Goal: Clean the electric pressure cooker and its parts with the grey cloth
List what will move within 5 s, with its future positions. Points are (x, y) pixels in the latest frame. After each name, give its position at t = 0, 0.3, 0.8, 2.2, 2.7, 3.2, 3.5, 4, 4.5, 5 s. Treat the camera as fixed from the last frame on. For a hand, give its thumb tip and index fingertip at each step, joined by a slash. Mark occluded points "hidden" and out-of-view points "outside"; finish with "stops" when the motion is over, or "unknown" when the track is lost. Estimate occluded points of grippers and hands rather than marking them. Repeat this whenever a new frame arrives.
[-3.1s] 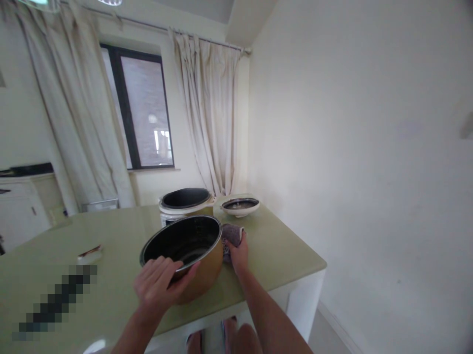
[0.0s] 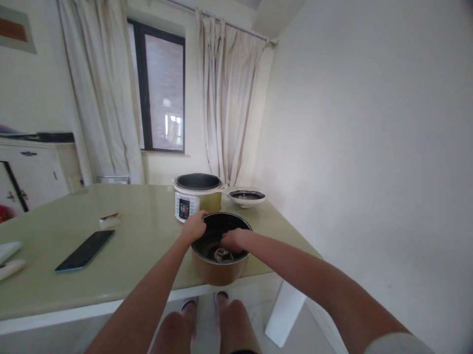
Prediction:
grey patterned cloth: (224, 253) (222, 242) (219, 253) (230, 238) (232, 239) (227, 237) (223, 236) (233, 212) (232, 218) (224, 219)
left hand: (201, 220)/(208, 216) (202, 221)/(210, 216) (202, 222)/(210, 216) (201, 223)/(208, 216) (201, 223)/(209, 215) (201, 222)/(207, 215) (201, 220)/(207, 214) (225, 208)/(224, 213) (229, 208)/(227, 211) (223, 197)/(221, 194)
right hand: (226, 246)/(226, 250) (216, 242)/(213, 247) (223, 258)/(220, 259) (223, 245)/(225, 249) (229, 244)/(227, 246) unknown

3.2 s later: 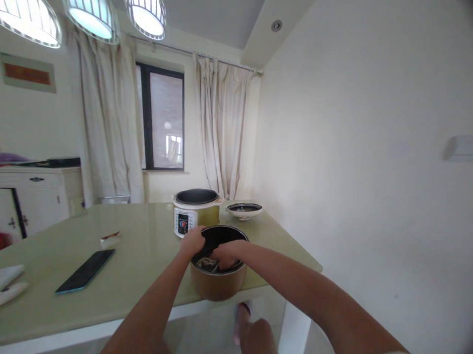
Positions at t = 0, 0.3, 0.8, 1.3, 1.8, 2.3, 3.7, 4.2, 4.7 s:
grey patterned cloth: (225, 250) (221, 248) (229, 224) (228, 229) (220, 229) (221, 229) (218, 264) hidden hidden
left hand: (199, 236)/(206, 229) (200, 234)/(206, 227) (221, 219)/(221, 225) (225, 219)/(223, 222) (218, 209)/(217, 206) (222, 218)/(220, 207) (196, 236)/(200, 233) stops

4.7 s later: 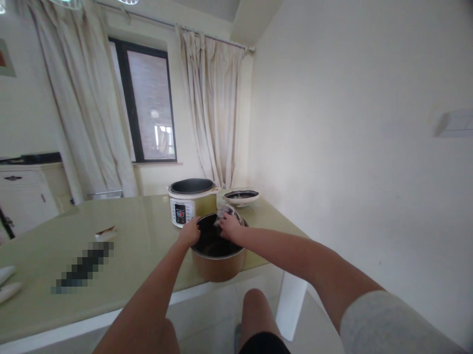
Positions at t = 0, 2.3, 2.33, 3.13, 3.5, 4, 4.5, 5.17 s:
grey patterned cloth: hidden (240, 229) (238, 226) (228, 216) (230, 225) (232, 208) (231, 222) (235, 228)
left hand: (197, 228)/(201, 219) (202, 229)/(204, 227) (202, 230)/(203, 227) (229, 206)/(228, 202) (230, 205)/(228, 206) (228, 184)/(231, 189) (228, 203)/(223, 199) (203, 229)/(203, 223)

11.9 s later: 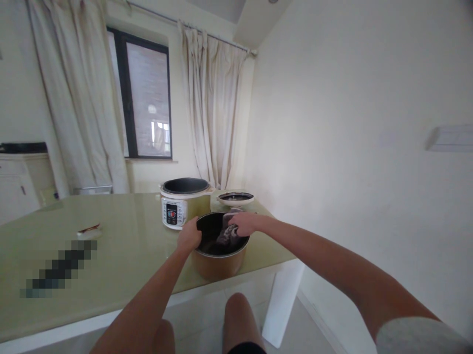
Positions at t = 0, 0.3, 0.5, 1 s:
grey patterned cloth: (231, 231) (237, 237) (236, 232) (215, 217)
right hand: (239, 233)/(233, 232) (243, 252)/(238, 241) (245, 240)/(238, 230) (223, 219)/(218, 214)

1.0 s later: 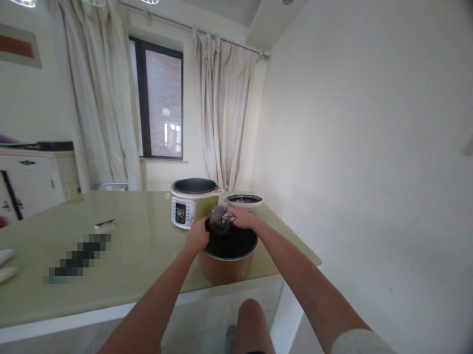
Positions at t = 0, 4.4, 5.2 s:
grey patterned cloth: (222, 219) (239, 224) (239, 223)
left hand: (202, 233)/(206, 220) (235, 262)/(223, 266) (230, 265)/(220, 266)
right hand: (231, 222)/(225, 217) (238, 222)/(243, 217) (242, 227)/(242, 221)

